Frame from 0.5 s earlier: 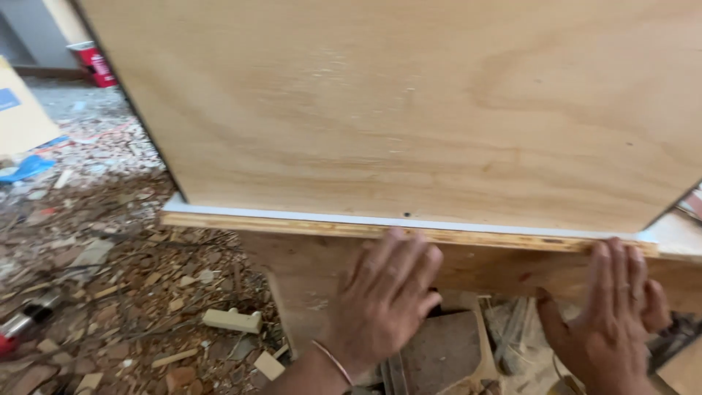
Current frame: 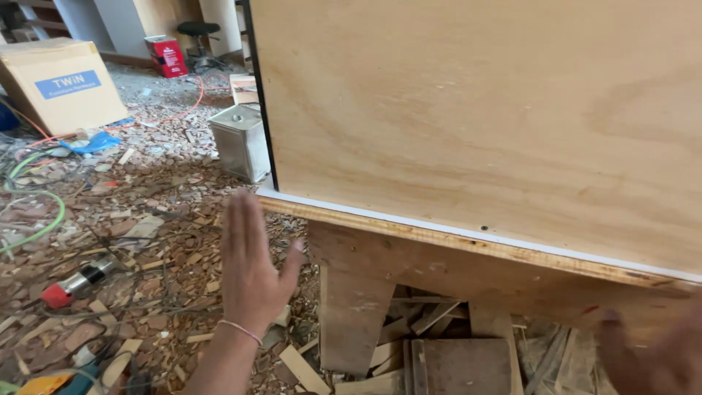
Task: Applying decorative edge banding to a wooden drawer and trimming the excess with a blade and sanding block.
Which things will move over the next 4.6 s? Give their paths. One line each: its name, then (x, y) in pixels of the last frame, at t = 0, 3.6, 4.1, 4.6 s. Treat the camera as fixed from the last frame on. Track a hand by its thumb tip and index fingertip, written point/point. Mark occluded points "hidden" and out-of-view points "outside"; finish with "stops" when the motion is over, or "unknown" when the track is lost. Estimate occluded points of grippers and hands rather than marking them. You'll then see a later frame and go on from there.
reddish-brown edge banding strip: hidden (468, 229) (426, 235) (448, 236)
left hand: (292, 236)/(236, 192) (266, 211)/(261, 200) (268, 206)/(262, 196) (284, 224)/(267, 193)
right hand: (616, 314)/(682, 290) (606, 260)/(613, 241) unknown

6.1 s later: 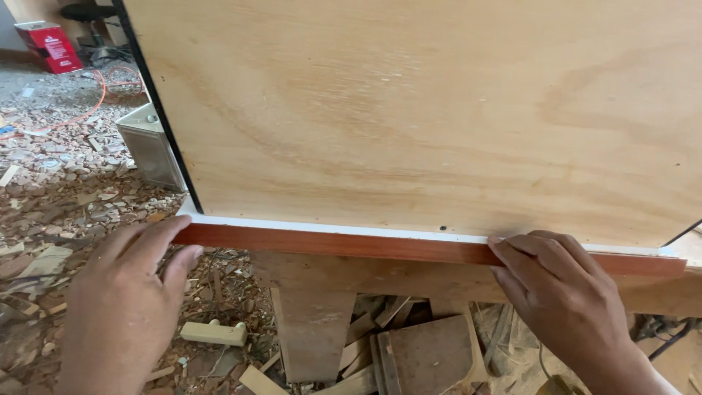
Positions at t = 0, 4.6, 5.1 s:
plywood drawer with white front: (428, 115) hidden (473, 131)
reddish-brown edge banding strip: (433, 250) (476, 265) (476, 265)
flat wooden sanding block: hidden (629, 331) outside
right hand: (495, 275)/(497, 240) (620, 366)/(614, 312) outside

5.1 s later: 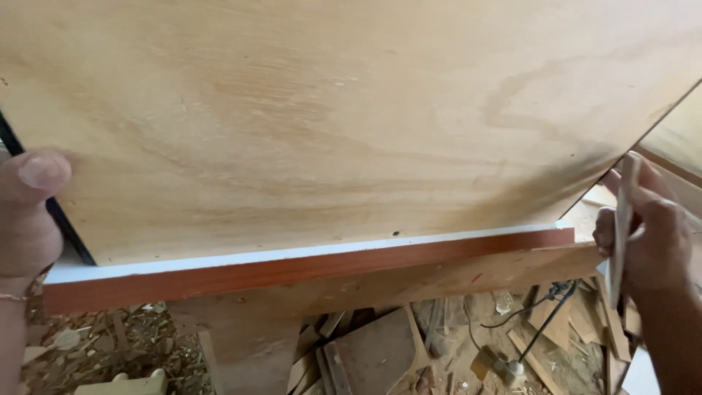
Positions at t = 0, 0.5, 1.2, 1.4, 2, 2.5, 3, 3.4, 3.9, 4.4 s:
plywood drawer with white front: (340, 121) (324, 122) (287, 133) (243, 149) (165, 190) (128, 199) (147, 182) (193, 148) (184, 154) (232, 129)
flat wooden sanding block: (623, 230) (633, 203) (370, 287) (415, 283) (228, 323) (119, 350) (84, 367) (21, 386) (17, 389) (272, 312)
left hand: (46, 194)/(47, 199) (19, 181)/(17, 210) outside/(61, 189) outside/(28, 112) outside outside/(18, 109) outside/(32, 118) outside/(51, 119) outside/(44, 113) outside/(41, 129)
right hand: (646, 198)/(625, 199) (603, 215)/(611, 203) (423, 302)/(346, 296) (423, 299)/(367, 289) (286, 342)/(224, 328) (144, 389)/(133, 286) outside/(87, 304) outside/(10, 329) outside (291, 351)/(273, 269)

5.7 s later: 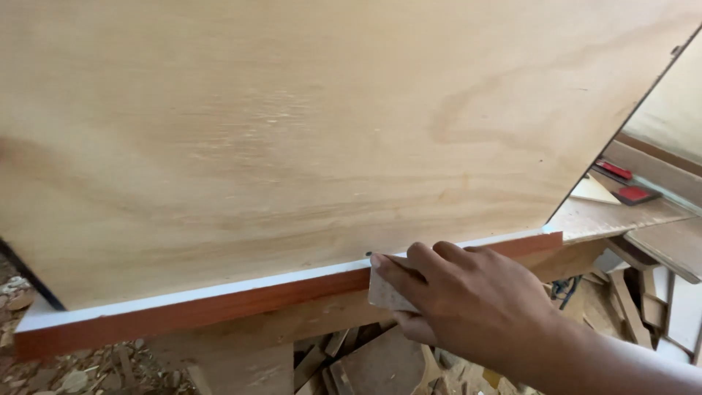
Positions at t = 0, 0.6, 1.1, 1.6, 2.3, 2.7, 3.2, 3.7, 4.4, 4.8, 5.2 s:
plywood drawer with white front: hidden hidden outside outside (212, 120) (196, 88) outside outside outside outside outside
reddish-brown edge banding strip: (329, 285) (329, 285) (396, 291) outside outside outside outside outside outside outside outside
flat wooden sanding block: (393, 289) (598, 190) (688, 123) outside (564, 79) (591, 53) outside outside outside outside outside
right hand: (414, 318)/(394, 256) (583, 216)/(590, 166) (699, 84)/(632, 65) outside (498, 30)/(505, 77) (523, 2)/(521, 57) unknown

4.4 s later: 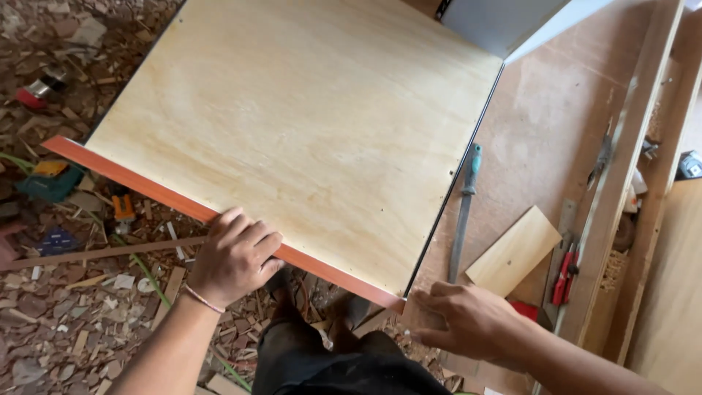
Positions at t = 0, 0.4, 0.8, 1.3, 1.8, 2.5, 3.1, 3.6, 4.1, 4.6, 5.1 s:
plywood drawer with white front: (302, 126) (306, 137) (298, 131) (308, 136) (292, 119) (312, 122) (276, 120) (271, 115) (270, 99) (263, 114) (275, 128)
reddish-brown edge banding strip: (214, 218) (211, 216) (210, 212) (231, 220) (245, 224) (259, 234) (277, 243) (273, 236) (266, 228) (284, 250) (241, 226)
flat wooden sanding block: (426, 314) (420, 316) (434, 316) (330, 276) (322, 272) (252, 240) (200, 223) (134, 191) (92, 163) (180, 220) (401, 306)
left hand: (286, 260)/(278, 241) (288, 264)/(281, 243) (286, 261)/(278, 238) (295, 264)/(281, 244) (287, 261)/(180, 227) (289, 255)/(270, 227) (216, 233)/(140, 195) (231, 238)/(156, 197) (212, 233)/(130, 191) (216, 231)/(114, 195) (245, 247)/(192, 217)
right hand: (410, 340)/(407, 296) (407, 345)/(406, 298) (429, 348)/(426, 288) (325, 298)/(333, 273) (315, 292)/(331, 270) (239, 262)/(255, 240) (187, 244)/(204, 217) (117, 208)/(142, 179) (72, 178)/(101, 163) (161, 242)/(202, 225) (386, 333)/(389, 289)

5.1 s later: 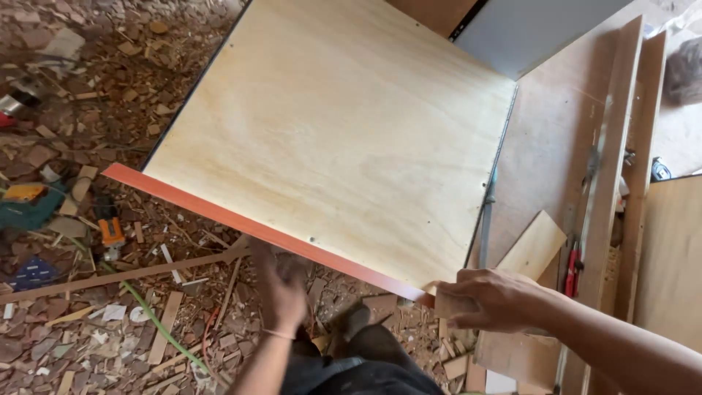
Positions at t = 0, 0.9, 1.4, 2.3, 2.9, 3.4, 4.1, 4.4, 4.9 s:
plywood drawer with white front: (335, 137) (391, 146) (362, 144) (360, 142) (371, 140) (363, 142) (359, 127) (361, 127) (357, 142)
reddish-brown edge banding strip: (269, 235) (327, 248) (285, 238) (294, 241) (306, 240) (311, 259) (295, 250) (289, 247) (293, 252)
flat wooden sanding block: (455, 302) (529, 334) (484, 319) (508, 349) (487, 319) (350, 270) (188, 200) (149, 182) (299, 252)
left hand: (306, 252)/(249, 224) (443, 299)/(371, 266) (338, 263)/(324, 229) (339, 271)/(345, 253) (408, 289)/(395, 287) (304, 257)/(223, 219) (318, 262)/(230, 221) (306, 264)/(218, 216) (296, 247)/(203, 207)
right hand: (447, 327)/(436, 287) (529, 356)/(510, 322) (481, 341)/(461, 300) (511, 382)/(514, 360) (482, 340)/(463, 302) (342, 289)/(340, 258) (182, 211)/(187, 184) (136, 190)/(151, 195) (298, 263)/(322, 260)

